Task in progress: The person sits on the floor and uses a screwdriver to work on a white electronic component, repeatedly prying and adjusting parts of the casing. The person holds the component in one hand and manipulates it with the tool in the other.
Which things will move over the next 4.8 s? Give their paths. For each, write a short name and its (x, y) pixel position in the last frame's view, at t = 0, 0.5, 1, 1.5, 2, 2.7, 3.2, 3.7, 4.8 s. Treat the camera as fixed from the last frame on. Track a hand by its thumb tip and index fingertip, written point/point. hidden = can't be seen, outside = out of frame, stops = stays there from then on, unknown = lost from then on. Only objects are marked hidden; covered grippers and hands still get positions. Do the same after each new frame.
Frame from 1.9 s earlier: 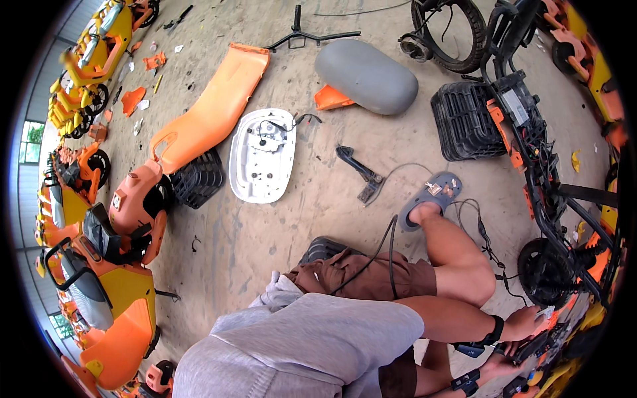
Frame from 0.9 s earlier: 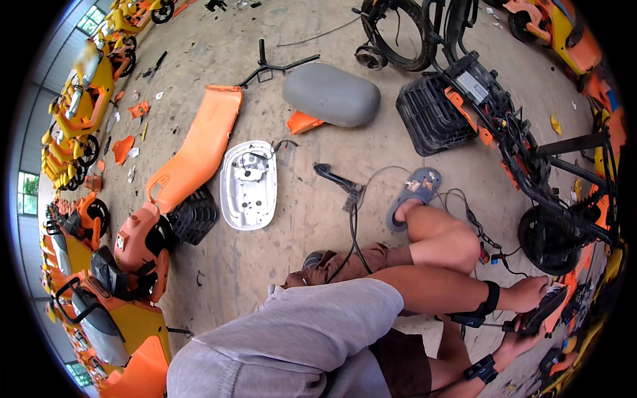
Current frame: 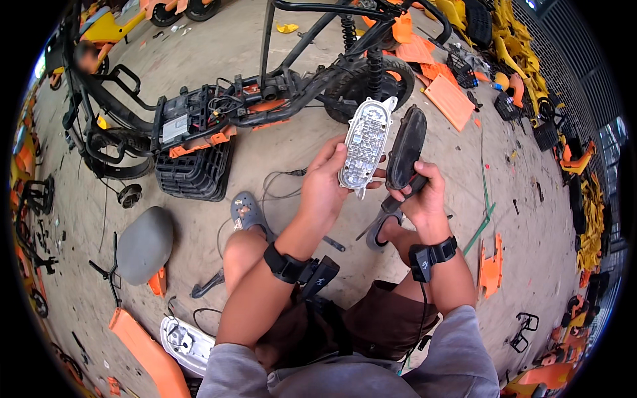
white oval LED light component: (365, 145) (361, 144) (339, 138) (324, 139) (335, 139) (280, 153) (296, 160) (288, 159) (286, 163)
dark oval lens cover: (406, 147) (404, 152) (391, 153) (347, 230) (331, 246) stops
black and red screwdriver: (391, 204) (387, 206) (388, 206) hidden hidden (417, 196) (378, 199) (371, 202) (365, 189)
left hand: (341, 142)/(360, 135) (335, 142)/(351, 133) (317, 138)/(338, 125) (303, 137)/(322, 124) (310, 136)/(330, 124) (250, 142)/(292, 135) (266, 149)/(304, 144) (266, 151)/(294, 147) (275, 152)/(286, 145)
right hand: (420, 160)/(397, 156) (413, 168)/(388, 159) (397, 160)/(384, 163) (344, 228)/(345, 237) (352, 248)/(351, 251) (477, 164)/(444, 170) (435, 199)/(415, 182) (392, 214)/(410, 191) (412, 185)/(412, 162)

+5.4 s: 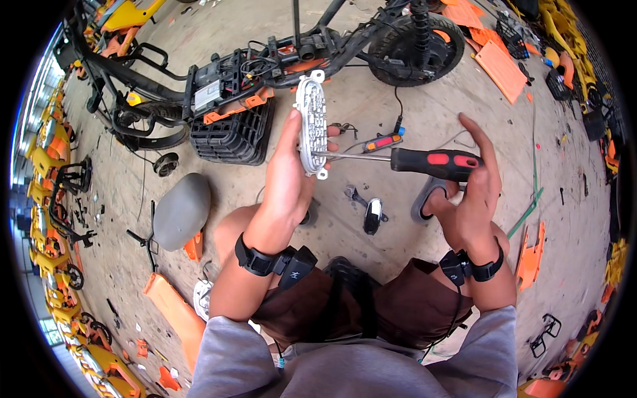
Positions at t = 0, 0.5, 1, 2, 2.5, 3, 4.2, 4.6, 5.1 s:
right hand: (464, 163)/(459, 128) (454, 163)/(454, 129) (457, 167)/(465, 127) (447, 170)/(455, 132) (454, 172)/(464, 127) (448, 170)/(462, 122) (447, 171)/(470, 114) (454, 171)/(478, 111) (459, 163)/(489, 113)

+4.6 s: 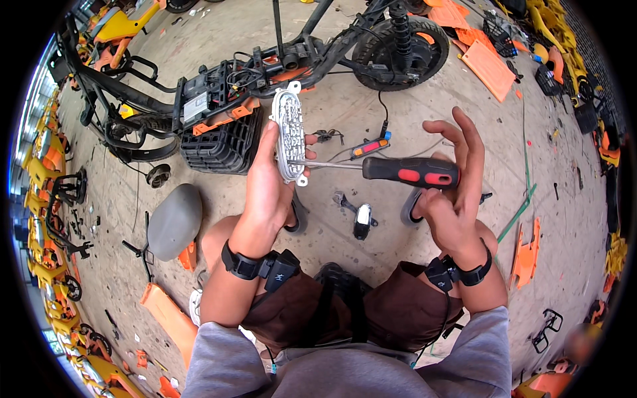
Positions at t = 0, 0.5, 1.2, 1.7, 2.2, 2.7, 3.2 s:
white oval LED light component: (290, 135) (296, 138) (306, 141) (301, 140) (282, 138) (288, 135) (294, 133)
black and red screwdriver: (374, 168) (381, 165) (389, 162) (396, 155) (398, 158) (396, 187) (391, 197)
left hand: (271, 126)/(294, 118) (280, 128)/(303, 122) (288, 126)/(316, 124) (287, 127)/(308, 124) (288, 132)/(293, 124) (295, 133)/(299, 124) (304, 131)/(306, 123)
right hand: (429, 173)/(453, 111) (434, 164)/(465, 111) (439, 159)/(463, 113) (456, 148)/(470, 113) (430, 143)/(439, 126) (410, 181)/(411, 184) (401, 193)/(406, 194)

